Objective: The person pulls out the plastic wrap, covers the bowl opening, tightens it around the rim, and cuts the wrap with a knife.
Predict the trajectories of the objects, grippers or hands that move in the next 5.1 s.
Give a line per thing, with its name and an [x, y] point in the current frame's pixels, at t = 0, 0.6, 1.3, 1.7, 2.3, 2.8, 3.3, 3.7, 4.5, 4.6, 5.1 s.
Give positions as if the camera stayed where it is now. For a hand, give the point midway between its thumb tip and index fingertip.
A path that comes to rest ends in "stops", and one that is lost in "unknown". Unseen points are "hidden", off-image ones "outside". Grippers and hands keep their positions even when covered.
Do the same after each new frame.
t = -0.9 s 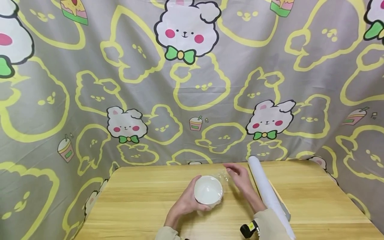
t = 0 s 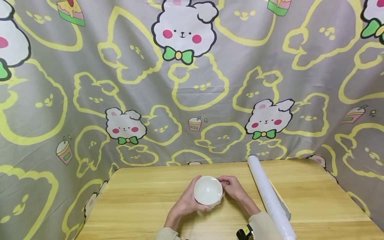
right hand: [219, 184] [223, 187] [224, 187] [226, 187] [225, 190] [223, 182] [228, 187] [224, 194] [223, 198] [225, 191] [220, 190]

